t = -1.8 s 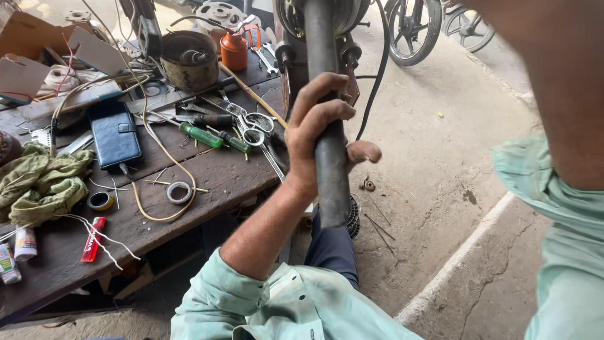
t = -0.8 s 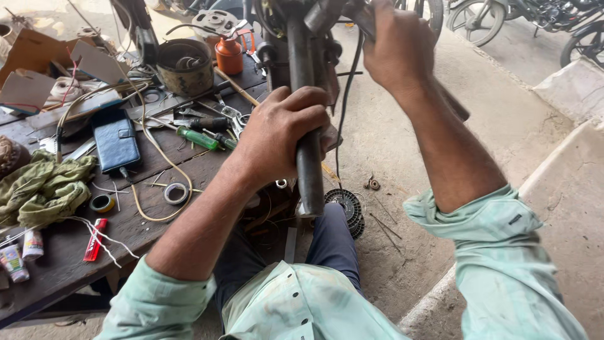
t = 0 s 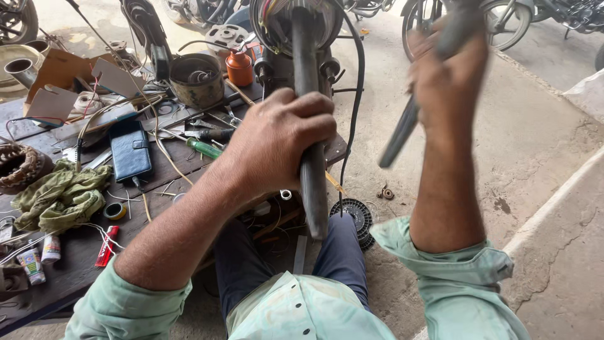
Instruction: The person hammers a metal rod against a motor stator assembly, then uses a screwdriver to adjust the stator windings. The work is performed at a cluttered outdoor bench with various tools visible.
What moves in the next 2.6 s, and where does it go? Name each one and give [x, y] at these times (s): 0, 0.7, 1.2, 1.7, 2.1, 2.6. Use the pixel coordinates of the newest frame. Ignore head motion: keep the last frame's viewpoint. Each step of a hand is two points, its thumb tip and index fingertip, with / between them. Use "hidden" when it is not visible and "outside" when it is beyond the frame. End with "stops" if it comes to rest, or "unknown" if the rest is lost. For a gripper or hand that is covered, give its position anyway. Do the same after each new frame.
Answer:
dark metal rod: [309, 123] [287, 122] [282, 123] [299, 132] [274, 124] [329, 183]
ball-peen hammer: [434, 71] [446, 63] [411, 75] [397, 87] [353, 75] [403, 154]
left hand: [311, 162]/[325, 136] [297, 155]/[310, 134] [293, 152]/[305, 133] [307, 156]/[316, 141] [292, 143]/[292, 129] [337, 234]/[335, 228]
right hand: [416, 40]/[437, 19] [426, 34]/[438, 30] [386, 62]/[403, 45] [374, 85]/[387, 62] [336, 74]/[348, 54] [392, 139]/[392, 143]

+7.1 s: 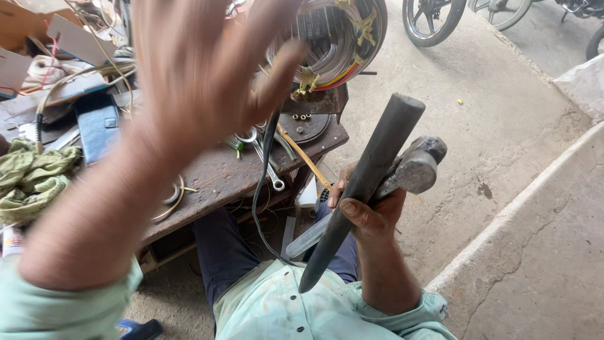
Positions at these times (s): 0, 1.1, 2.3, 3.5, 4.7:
dark metal rod: [362, 189] [317, 217] [322, 220] [319, 218] [353, 224]
ball-peen hammer: [377, 192] [351, 171] [411, 87] [521, 139] [472, 141]
left hand: [280, 65]/[293, 13] [333, 281]/[337, 278] [362, 263]/[354, 264] [367, 251]/[362, 243] [379, 267]/[379, 260]
right hand: [344, 198]/[359, 163] [340, 174]/[329, 157] [361, 74]/[399, 53] [534, 88]/[558, 94] [457, 109]/[478, 106]

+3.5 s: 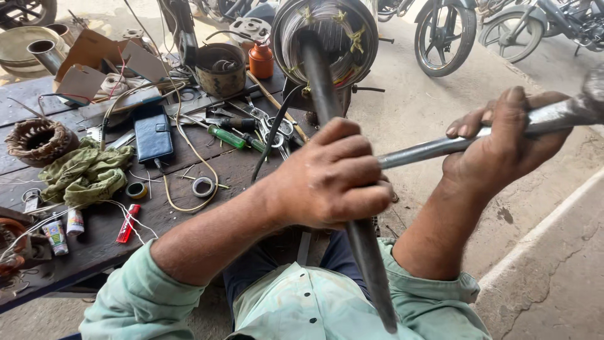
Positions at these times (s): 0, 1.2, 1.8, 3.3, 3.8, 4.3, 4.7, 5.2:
dark metal rod: [343, 179] [371, 187] [353, 184] [382, 177] [411, 181] [423, 176] [441, 179] [419, 187]
ball-peen hammer: [510, 127] [470, 133] [462, 134] [512, 50] [432, 30] outside outside [512, 49]
left hand: [383, 208]/[379, 197] [392, 225]/[392, 214] [380, 221]/[377, 214] [433, 232]/[411, 202] [482, 224]/[426, 190] [495, 225]/[445, 195] [513, 230]/[470, 206] [477, 197]/[446, 197]
right hand: [516, 85]/[536, 91] [456, 106]/[474, 105] [456, 108]/[476, 108] [485, 55]/[514, 24] [468, 23]/outside [500, 7]/outside [533, 18]/outside [492, 56]/[502, 35]

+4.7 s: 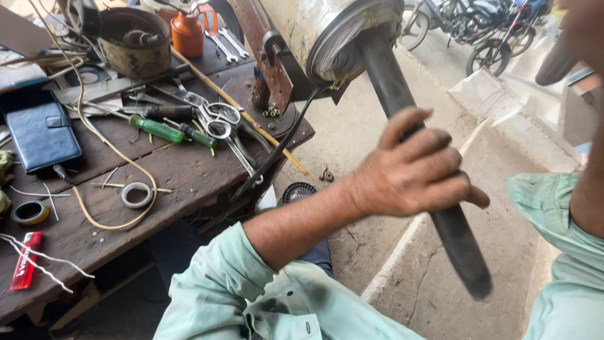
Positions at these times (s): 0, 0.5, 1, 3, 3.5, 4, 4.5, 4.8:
dark metal rod: [423, 162] [402, 172] [389, 166] [369, 175] [376, 173] [401, 170] [402, 171] [404, 164]
ball-peen hammer: [571, 52] [475, 43] [448, 66] [388, 170] [400, 138] [435, 40] [472, 32] [488, 31]
motor stator with windings and black cable: [342, 30] [342, 30] [342, 30] [334, 27] [324, 25] stops
left hand: [487, 202]/[453, 185] [454, 176]/[429, 179] [432, 179]/[409, 178] [393, 101]/[437, 70] [393, 224]/[399, 223] [460, 197]/[448, 178] [466, 180]/[451, 169] [467, 185]/[463, 170]
right hand: [493, 16]/outside [457, 48]/[469, 29] [427, 57]/[435, 41] [370, 164]/[373, 147] [382, 133]/[378, 127] [436, 24]/[443, 18] outside/[447, 17] [486, 9]/[479, 13]

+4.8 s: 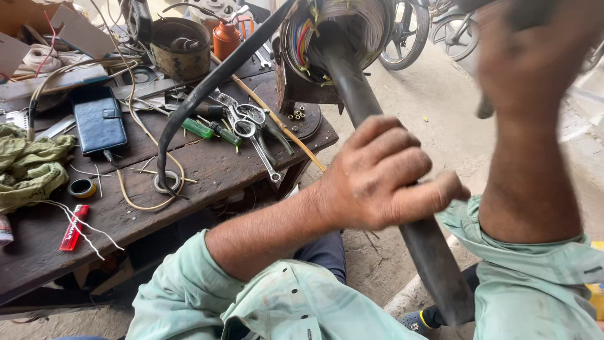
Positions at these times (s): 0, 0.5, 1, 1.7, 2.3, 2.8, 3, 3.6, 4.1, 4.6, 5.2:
dark metal rod: [392, 170] [365, 177] [354, 168] [342, 154] [365, 176] [356, 187] [350, 180] [326, 191] [320, 182] [329, 190] [322, 182]
ball-peen hammer: [510, 38] [478, 35] [456, 55] [371, 133] [401, 157] [402, 170] [394, 168] [386, 179] [492, 132] [426, 68] [442, 59]
left hand: [458, 197]/[450, 180] [430, 213]/[415, 196] [404, 213]/[393, 206] [356, 228]/[364, 222] [304, 22]/outside [330, 41]/[356, 11] [347, 159]/[359, 155] [342, 232]/[355, 224] [351, 263]/[377, 266] [380, 210]/[378, 187] [362, 215]/[353, 202]
right hand: [508, 14]/[500, 18] [477, 25]/[481, 20] [424, 66]/[428, 41] [357, 166]/[344, 129] [364, 185]/[368, 151] [362, 196]/[369, 155] [357, 183]/[364, 149] [360, 176]/[364, 175] [469, 116]/[475, 115] [407, 49]/[407, 31] [411, 49]/[415, 47]

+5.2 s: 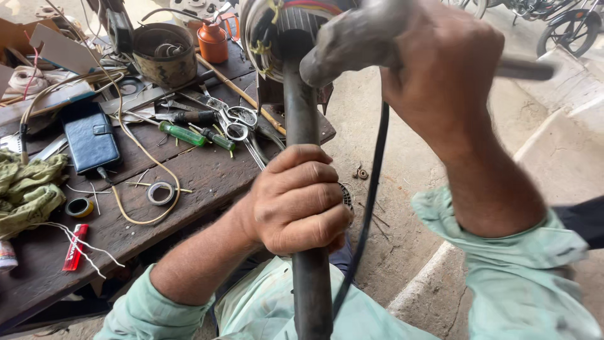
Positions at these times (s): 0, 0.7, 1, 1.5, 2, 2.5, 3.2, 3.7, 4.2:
dark metal rod: [306, 194] [137, 274] [189, 272] [133, 204] [219, 127] [192, 125] [208, 132] stops
ball-peen hammer: [425, 52] [313, 172] [278, 173] [238, 144] [255, 136] stops
motor stator with windings and black cable: [297, 30] [297, 30] [297, 30] [297, 30] [297, 30] [297, 30] [306, 15] [307, 20] [306, 21]
left hand: [347, 230]/[337, 216] [195, 253]/[176, 229] [204, 256]/[196, 244] [169, 186]/[154, 180] [250, 151]/[257, 135] [204, 165]/[230, 128] [313, 17]/outside [315, 16]/outside unknown
right hand: [392, 40]/[396, 38] [306, 178]/[312, 162] [249, 178]/[247, 161] [208, 158]/[210, 145] [350, 146]/[351, 140] [353, 62]/[403, 8] [331, 10]/outside [325, 4]/outside [325, 15]/outside

